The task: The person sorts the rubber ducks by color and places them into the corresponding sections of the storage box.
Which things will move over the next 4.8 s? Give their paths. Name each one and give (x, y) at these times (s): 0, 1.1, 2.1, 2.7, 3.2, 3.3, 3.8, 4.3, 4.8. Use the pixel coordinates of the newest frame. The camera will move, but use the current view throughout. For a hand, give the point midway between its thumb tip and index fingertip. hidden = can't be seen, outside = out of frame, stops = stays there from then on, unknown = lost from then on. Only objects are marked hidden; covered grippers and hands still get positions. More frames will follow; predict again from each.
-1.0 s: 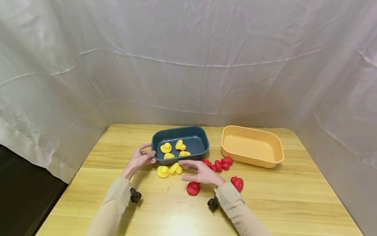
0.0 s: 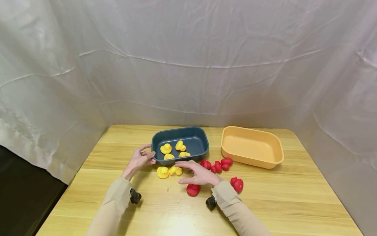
yellow rubber duck: (175, 170) (179, 173) (178, 175) (178, 175) (179, 176) (179, 176) (179, 176) (177, 169) (180, 155)
right hand: (178, 174) (181, 173) (179, 174) (176, 176) (177, 176) (178, 176) (178, 176) (177, 168) (181, 155)

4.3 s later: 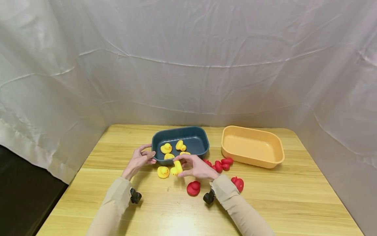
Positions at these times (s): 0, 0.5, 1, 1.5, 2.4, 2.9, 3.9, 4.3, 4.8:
yellow rubber duck: (177, 168) (180, 155) (189, 146) (197, 144) (198, 149) (194, 148) stops
right hand: (177, 168) (181, 155) (191, 146) (197, 144) (198, 145) (190, 153) (168, 176) stops

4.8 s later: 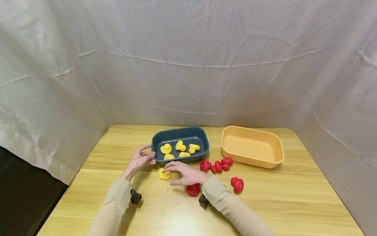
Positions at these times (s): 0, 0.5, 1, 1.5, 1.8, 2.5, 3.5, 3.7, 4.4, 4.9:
yellow rubber duck: (165, 174) (168, 176) (173, 177) (173, 178) (174, 178) (174, 178) (171, 169) (171, 166) (179, 151) (187, 142)
right hand: (167, 178) (169, 178) (172, 178) (174, 177) (174, 179) (173, 180) (172, 169) (172, 165) (181, 150) (188, 141)

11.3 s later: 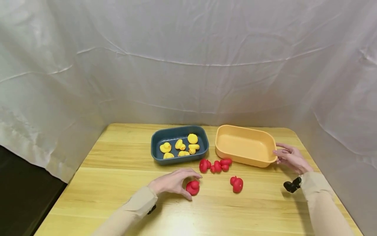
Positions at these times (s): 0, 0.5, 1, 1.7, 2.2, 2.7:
red rubber duck: (193, 187) (193, 188) (192, 186) (193, 179) (191, 166) (191, 147)
left hand: (198, 189) (197, 191) (197, 189) (197, 181) (196, 168) (196, 149)

